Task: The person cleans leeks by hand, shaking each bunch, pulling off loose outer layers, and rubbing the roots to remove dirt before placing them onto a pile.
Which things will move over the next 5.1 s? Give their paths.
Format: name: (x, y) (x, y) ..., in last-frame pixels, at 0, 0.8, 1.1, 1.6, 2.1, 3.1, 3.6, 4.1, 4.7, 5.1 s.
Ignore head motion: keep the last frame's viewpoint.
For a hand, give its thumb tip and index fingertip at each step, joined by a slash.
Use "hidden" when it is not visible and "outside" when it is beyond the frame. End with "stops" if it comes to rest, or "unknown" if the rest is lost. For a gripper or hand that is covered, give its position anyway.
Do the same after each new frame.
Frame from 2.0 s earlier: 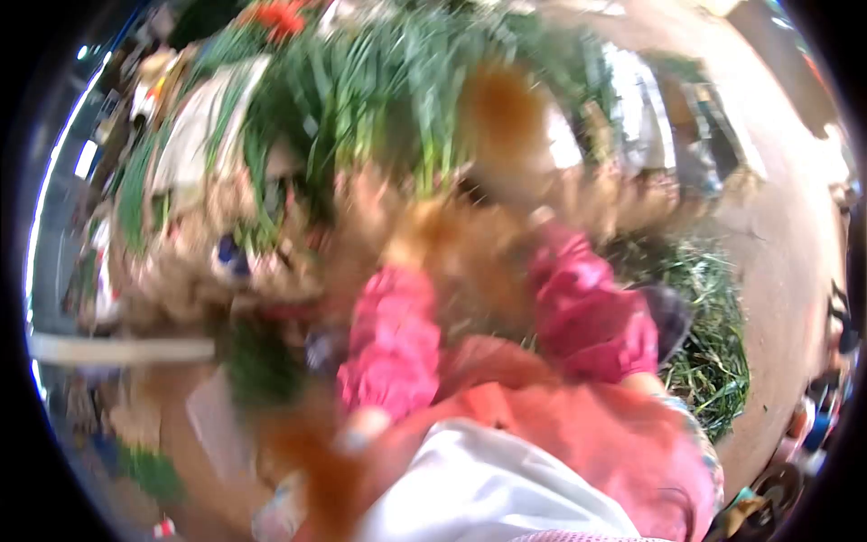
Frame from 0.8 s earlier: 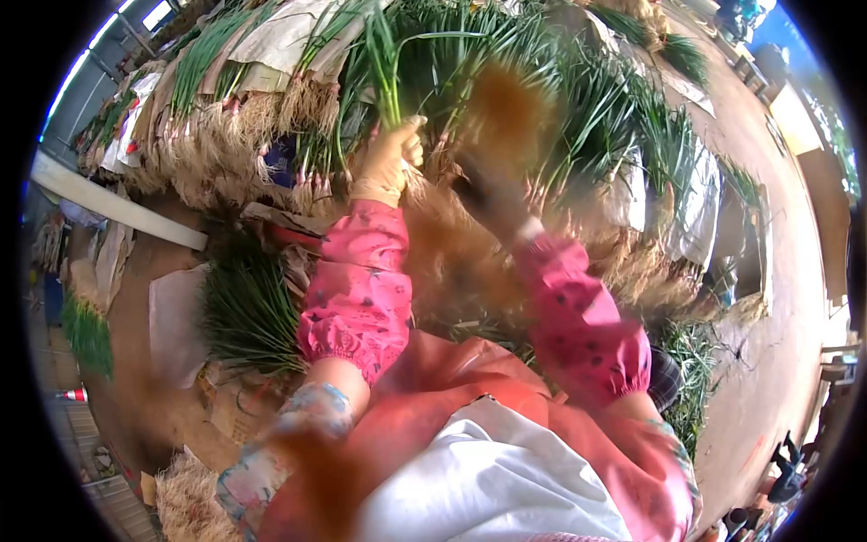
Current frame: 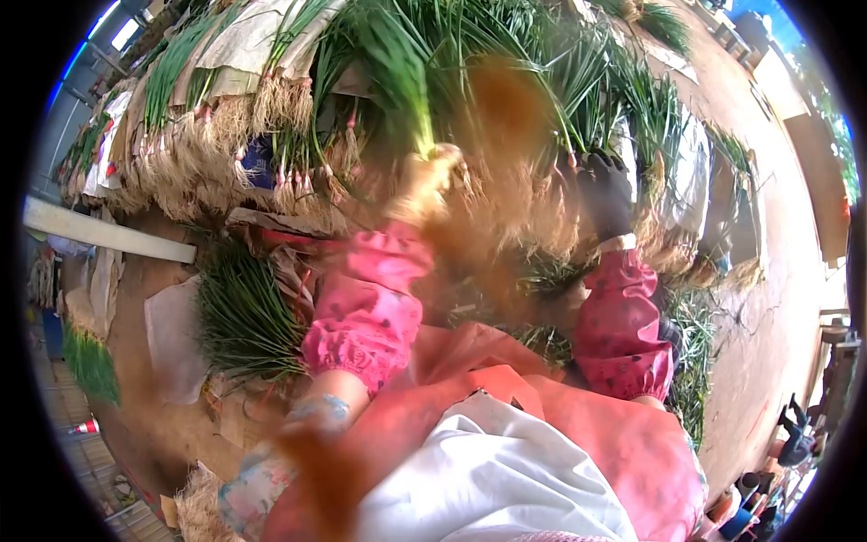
bunch of green leeks: (410, 102) (424, 140) (375, 140) (421, 150) (414, 165) (414, 158) (406, 148) (351, 151) (426, 147) (384, 125)
left hand: (459, 148)/(456, 149) (450, 211)/(449, 208) (420, 179)/(426, 178) (453, 197)/(458, 204) (459, 212)/(463, 220) (415, 212)/(420, 215) (427, 205)/(427, 201) (382, 192)/(385, 180) (476, 179)/(482, 176) (427, 156)/(434, 147)
right hand: (581, 172)/(584, 161) (451, 182)/(457, 182) (481, 148)/(489, 156) (467, 153)/(465, 157) (431, 146)/(428, 127) (449, 208)/(442, 194) (518, 137)/(524, 136) (529, 150)/(528, 146) (472, 152)/(468, 153) (560, 144)/(565, 137)

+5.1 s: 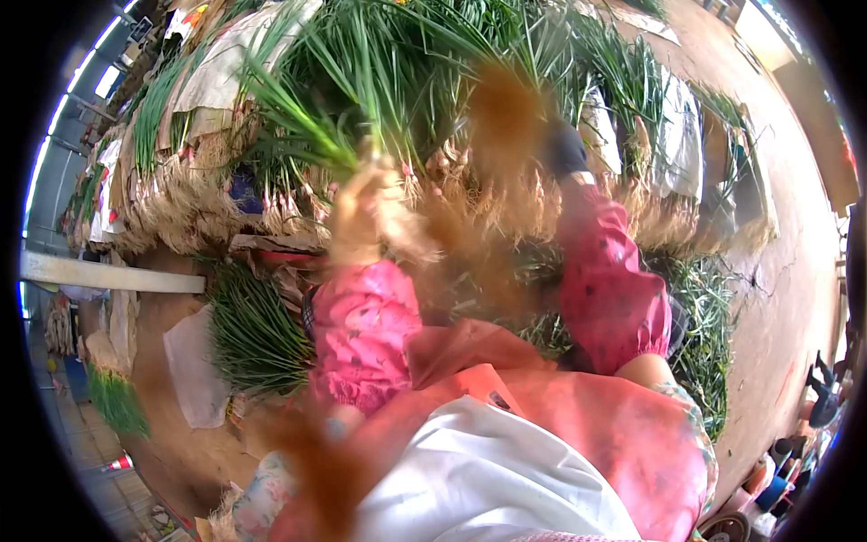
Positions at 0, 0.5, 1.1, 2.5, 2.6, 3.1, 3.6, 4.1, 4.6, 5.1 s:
bunch of green leeks: (332, 142) (407, 162) (390, 175) (407, 153) (366, 148) (431, 116) (320, 77) (380, 85) (437, 141) (380, 125)
left hand: (377, 165)/(385, 154) (448, 197)/(457, 198) (425, 234)/(436, 228) (444, 182)/(451, 192) (393, 172)/(398, 182) (502, 152)/(502, 146) (360, 75)/(367, 73) (427, 98)/(432, 102) (466, 180)/(475, 177) (429, 153)/(430, 137)
right hand: (529, 126)/(534, 119) (481, 134)/(475, 136) (496, 124)/(488, 130) (498, 115)/(500, 119) (533, 115)/(531, 121) (517, 113)/(534, 114) (619, 105)/(625, 106) (540, 123)/(553, 124) (484, 139)/(477, 139) (481, 112)/(481, 112)

